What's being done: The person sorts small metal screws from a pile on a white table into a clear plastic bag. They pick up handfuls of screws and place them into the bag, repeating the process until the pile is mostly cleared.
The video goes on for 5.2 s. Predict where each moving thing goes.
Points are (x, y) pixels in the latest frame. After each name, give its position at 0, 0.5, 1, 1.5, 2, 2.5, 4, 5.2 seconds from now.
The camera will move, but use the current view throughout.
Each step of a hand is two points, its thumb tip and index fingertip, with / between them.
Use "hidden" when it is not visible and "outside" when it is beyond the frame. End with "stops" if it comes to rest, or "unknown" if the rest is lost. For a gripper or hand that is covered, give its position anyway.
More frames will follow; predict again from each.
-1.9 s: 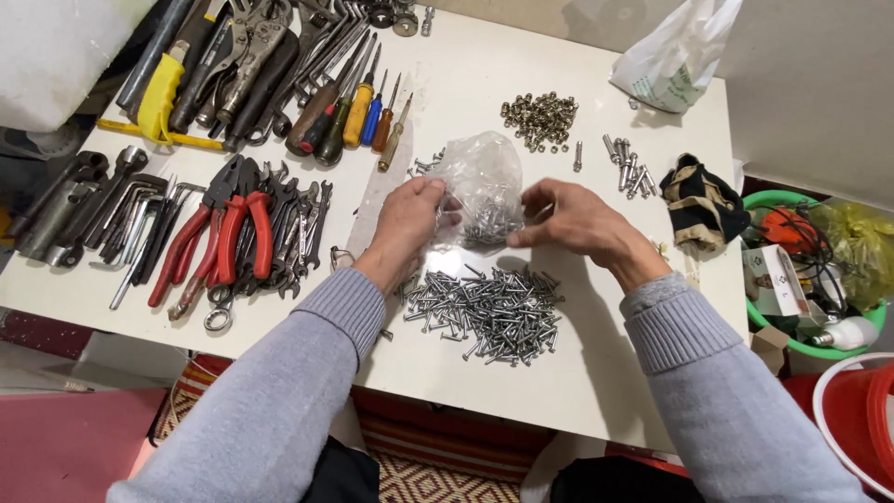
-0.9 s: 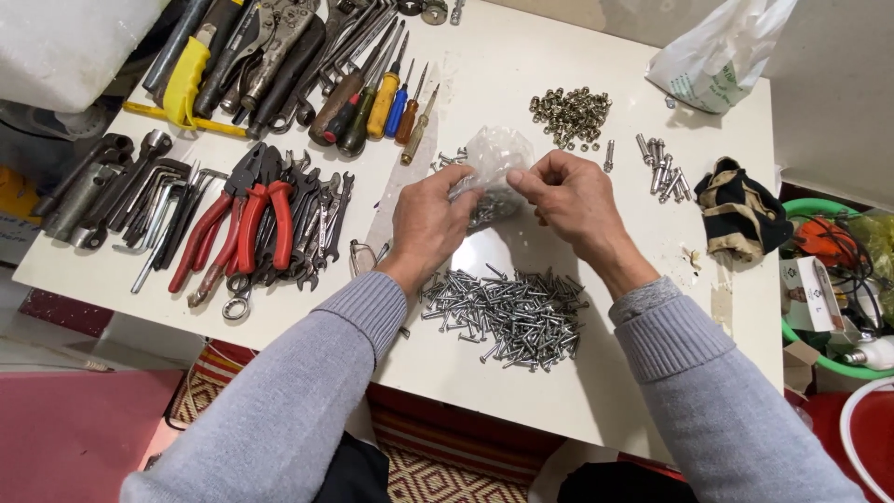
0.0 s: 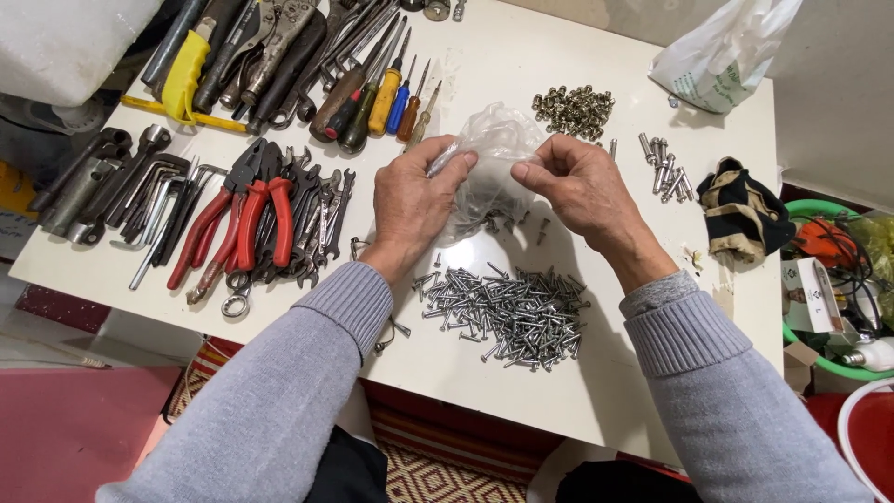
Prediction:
clear plastic bag: (494, 162) (493, 160) (522, 140) (580, 181) (590, 199) (626, 209) (637, 232) (653, 218)
bunch of short silver screws: (492, 218) (494, 198) stops
left hand: (471, 160)/(465, 144) (468, 152)/(443, 124) (447, 82)/(470, 85) (550, 214)/(517, 203) (554, 225)/(539, 198) (525, 224)/(509, 192) (599, 217)/(587, 186) (606, 224)/(613, 205)
right hand: (518, 167)/(531, 175) (525, 142)/(535, 163) (601, 105)/(598, 133) (639, 191)/(608, 197) (559, 250)/(682, 107) (647, 216)/(663, 198) (651, 241)/(646, 256) (633, 273)/(657, 191)

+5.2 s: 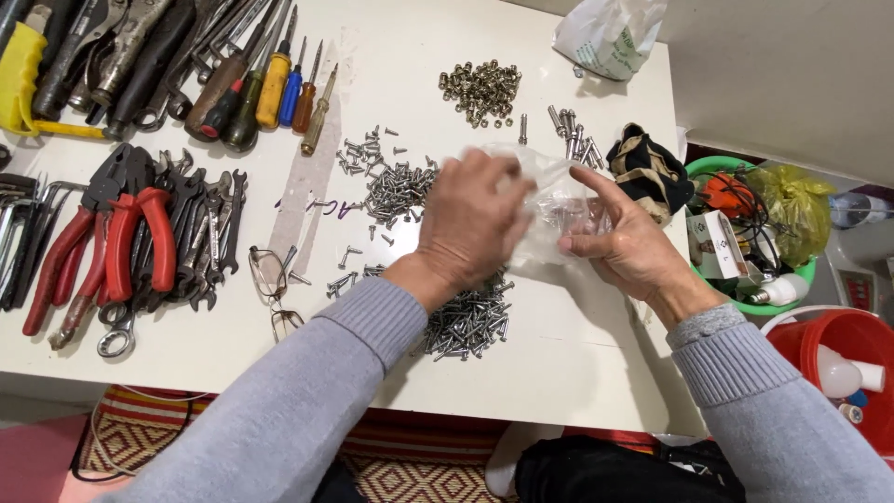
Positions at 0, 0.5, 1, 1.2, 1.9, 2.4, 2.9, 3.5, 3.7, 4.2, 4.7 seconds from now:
clear plastic bag: (556, 203) (536, 211) (515, 211) (515, 211) (515, 211) (515, 211) (515, 211) (515, 211) (515, 211) (501, 205) (502, 198)
left hand: (522, 208)/(527, 189) (511, 253)/(500, 213) (399, 265)/(395, 253) (355, 284)/(351, 272) (328, 257)/(339, 246) (356, 233)/(362, 227) (375, 214)/(390, 201) (362, 204)/(365, 187) (384, 204)/(383, 191) (343, 200)/(348, 188) (334, 210)/(344, 201)
right hand: (555, 254)/(570, 168) (552, 251)/(577, 182) (507, 247)/(495, 237) (487, 260)/(474, 253) (439, 238)/(441, 242) (397, 244)/(397, 243) (534, 162)/(536, 143) (558, 181)/(557, 164) (589, 175)/(602, 153) (534, 237)/(552, 181) (502, 284)/(516, 227)

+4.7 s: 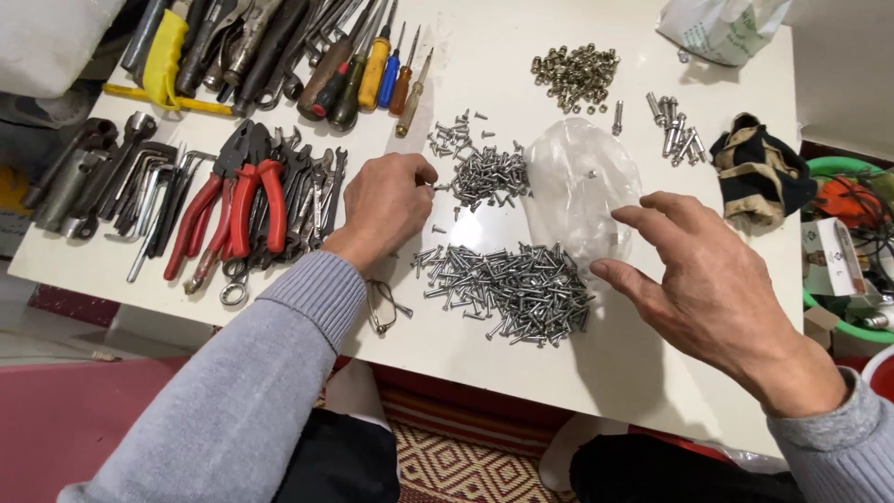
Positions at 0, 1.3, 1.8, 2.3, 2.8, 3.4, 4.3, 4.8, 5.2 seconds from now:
left hand: (426, 187)/(434, 180) (413, 212)/(429, 212) (442, 226)/(440, 226) (562, 199)/(563, 196) (578, 208)/(584, 198) (456, 218)/(444, 210) (453, 197)/(464, 188) (453, 204)/(451, 200) (578, 210)/(571, 205)
right hand: (598, 271)/(617, 213) (570, 281)/(570, 241) (562, 337)/(565, 284) (558, 292)/(560, 230) (558, 291)/(561, 263) (565, 275)/(566, 251) (563, 276)/(567, 250) (567, 280)/(568, 251) (559, 296)/(562, 262)

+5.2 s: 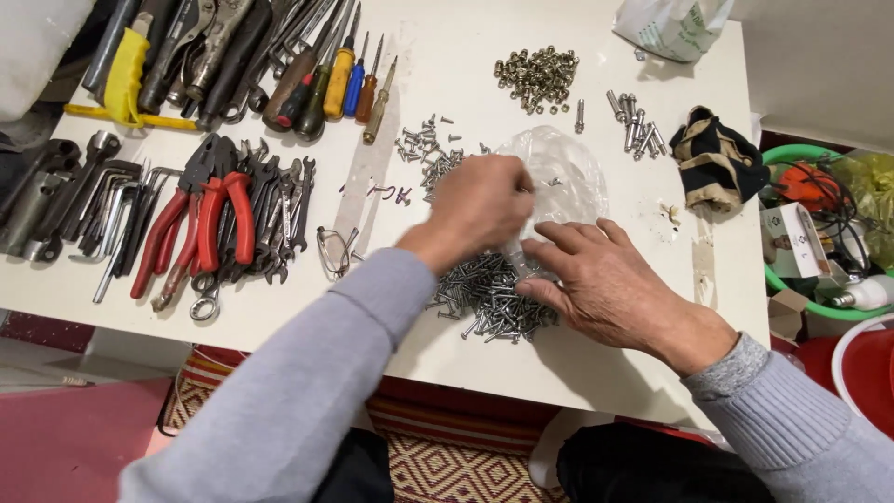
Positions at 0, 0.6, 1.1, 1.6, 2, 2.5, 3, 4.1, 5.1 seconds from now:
left hand: (532, 201)/(527, 197) (417, 176)/(419, 169) (429, 210)/(433, 205) (436, 195)/(433, 195) (440, 208)/(442, 204) (470, 186)/(471, 186) (482, 181)/(485, 168) (403, 202)/(406, 196) (376, 193)/(379, 189)

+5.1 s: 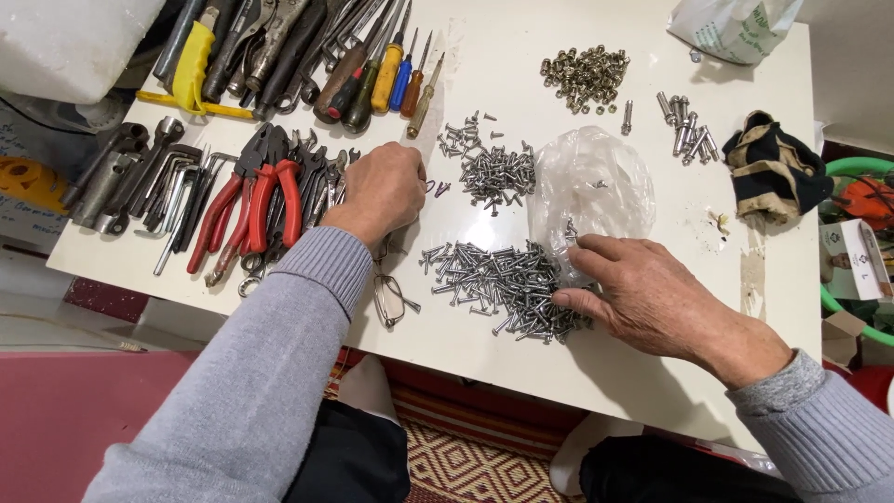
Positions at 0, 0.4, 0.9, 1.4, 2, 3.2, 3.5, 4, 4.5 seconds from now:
left hand: (415, 186)/(418, 182) (417, 188)/(415, 187) (437, 184)/(438, 177) (445, 193)/(437, 186) (569, 185)/(568, 172) (486, 213)/(472, 217) (478, 213)/(466, 212) (478, 218)/(467, 222) (568, 212)/(556, 227)
right hand: (546, 294)/(562, 262) (548, 294)/(562, 261) (549, 295)/(562, 261) (552, 296)/(559, 261) (551, 307)/(561, 268) (554, 307)/(561, 266) (553, 306)/(561, 265) (554, 307)/(561, 265) (560, 315)/(572, 285)

